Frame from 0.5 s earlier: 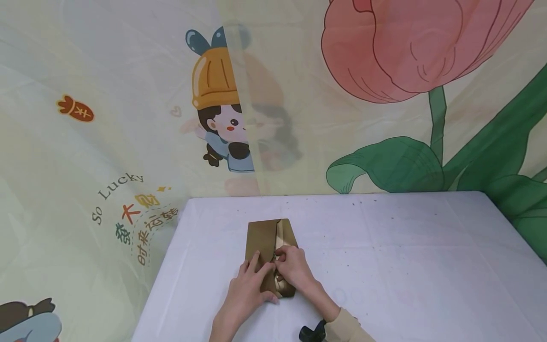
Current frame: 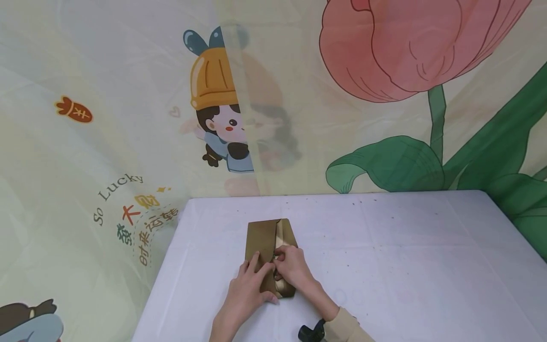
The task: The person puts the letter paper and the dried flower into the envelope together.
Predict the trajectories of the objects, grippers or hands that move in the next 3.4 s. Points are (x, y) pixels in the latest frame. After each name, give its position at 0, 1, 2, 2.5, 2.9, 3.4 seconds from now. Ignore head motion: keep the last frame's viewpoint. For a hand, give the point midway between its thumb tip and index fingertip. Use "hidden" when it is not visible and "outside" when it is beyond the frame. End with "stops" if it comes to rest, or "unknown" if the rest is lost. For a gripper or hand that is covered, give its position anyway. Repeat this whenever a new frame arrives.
left hand: (275, 285) (276, 286) (279, 285) (282, 277) (282, 275) (287, 258)
right hand: (272, 259) (273, 262) (283, 267) (310, 251) (314, 247) (314, 245)

